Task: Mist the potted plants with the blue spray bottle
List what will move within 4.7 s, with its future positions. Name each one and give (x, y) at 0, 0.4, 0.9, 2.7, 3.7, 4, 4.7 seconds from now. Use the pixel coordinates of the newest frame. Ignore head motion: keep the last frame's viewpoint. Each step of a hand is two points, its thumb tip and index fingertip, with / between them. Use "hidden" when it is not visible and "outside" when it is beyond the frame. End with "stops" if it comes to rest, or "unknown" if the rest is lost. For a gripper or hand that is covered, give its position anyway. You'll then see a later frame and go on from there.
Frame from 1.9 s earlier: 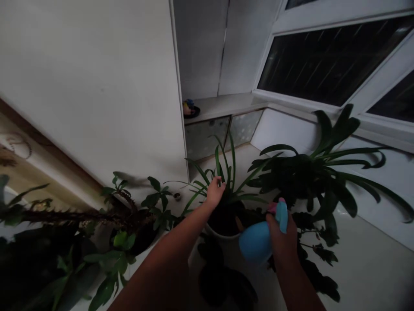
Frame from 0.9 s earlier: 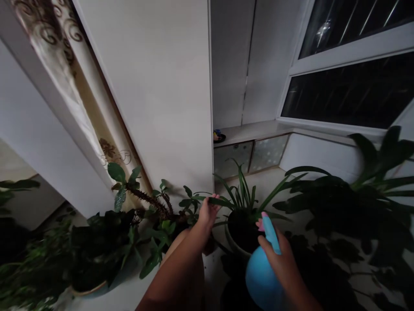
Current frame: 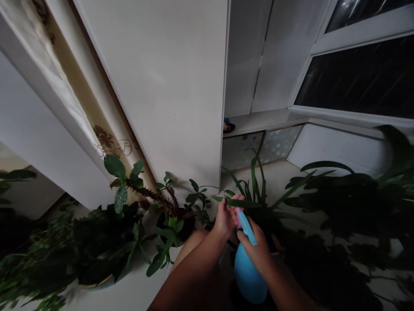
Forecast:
blue spray bottle with pink nozzle: (249, 267) (250, 264) (258, 266) (303, 280) (299, 309) (296, 286) (290, 277)
left hand: (225, 198)/(239, 196) (225, 196)/(237, 193) (223, 195)/(235, 190) (273, 218)/(279, 224) (265, 212)/(254, 202) (256, 186)/(246, 179) (266, 186)/(267, 189)
right hand: (239, 230)/(233, 216) (241, 227)/(237, 215) (248, 229)/(244, 220) (301, 252)/(301, 232) (294, 260)/(290, 238) (294, 251)/(290, 235) (284, 240)/(279, 221)

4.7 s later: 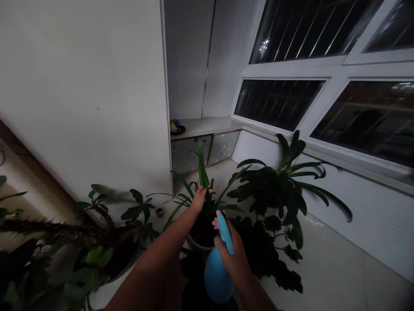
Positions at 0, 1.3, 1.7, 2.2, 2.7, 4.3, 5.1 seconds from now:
blue spray bottle with pink nozzle: (219, 269) (230, 262) (236, 258) (230, 261) (230, 270) (228, 260) (226, 289)
left hand: (208, 185)/(210, 188) (230, 216)/(230, 219) (228, 220)/(226, 221) (223, 214)/(224, 218) (223, 213)/(222, 216) (182, 182)/(187, 182) (177, 182)/(180, 182)
right hand: (216, 235)/(214, 217) (232, 225)/(234, 207) (234, 221)/(235, 207) (226, 225)/(225, 207) (222, 231)/(221, 210) (221, 230)/(219, 221) (213, 248)/(210, 238)

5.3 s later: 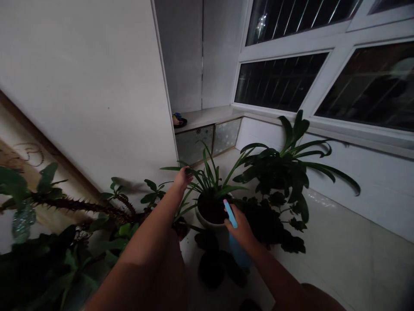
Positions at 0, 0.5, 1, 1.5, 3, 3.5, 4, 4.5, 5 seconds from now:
blue spray bottle with pink nozzle: (237, 245) (233, 248) (238, 240) (234, 225) (242, 228) (242, 231) (240, 230) (238, 234) (238, 238)
left hand: (186, 168)/(189, 167) (213, 174)/(211, 172) (221, 168)/(223, 166) (226, 167)/(230, 169) unknown
right hand: (226, 219)/(223, 208) (222, 228)/(218, 213) (229, 214)/(227, 202) (231, 205)/(230, 193) (238, 204)/(237, 191) (237, 204)/(234, 190) (236, 205)/(233, 193) (230, 205)/(227, 193) (226, 210)/(224, 203)

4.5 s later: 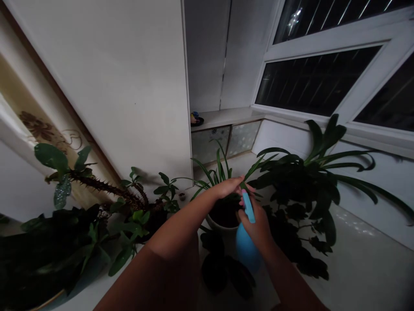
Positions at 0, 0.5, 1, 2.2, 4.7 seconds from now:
blue spray bottle with pink nozzle: (248, 240) (246, 244) (242, 246) (228, 230) (254, 265)
left hand: (244, 175)/(256, 194) (231, 170)/(245, 187) (227, 168)/(242, 184) (189, 165)/(198, 160) (267, 306)/(246, 239)
right hand: (241, 208)/(239, 195) (237, 213)/(235, 205) (236, 218)/(235, 205) (226, 204)/(226, 193) (262, 229)/(262, 218)

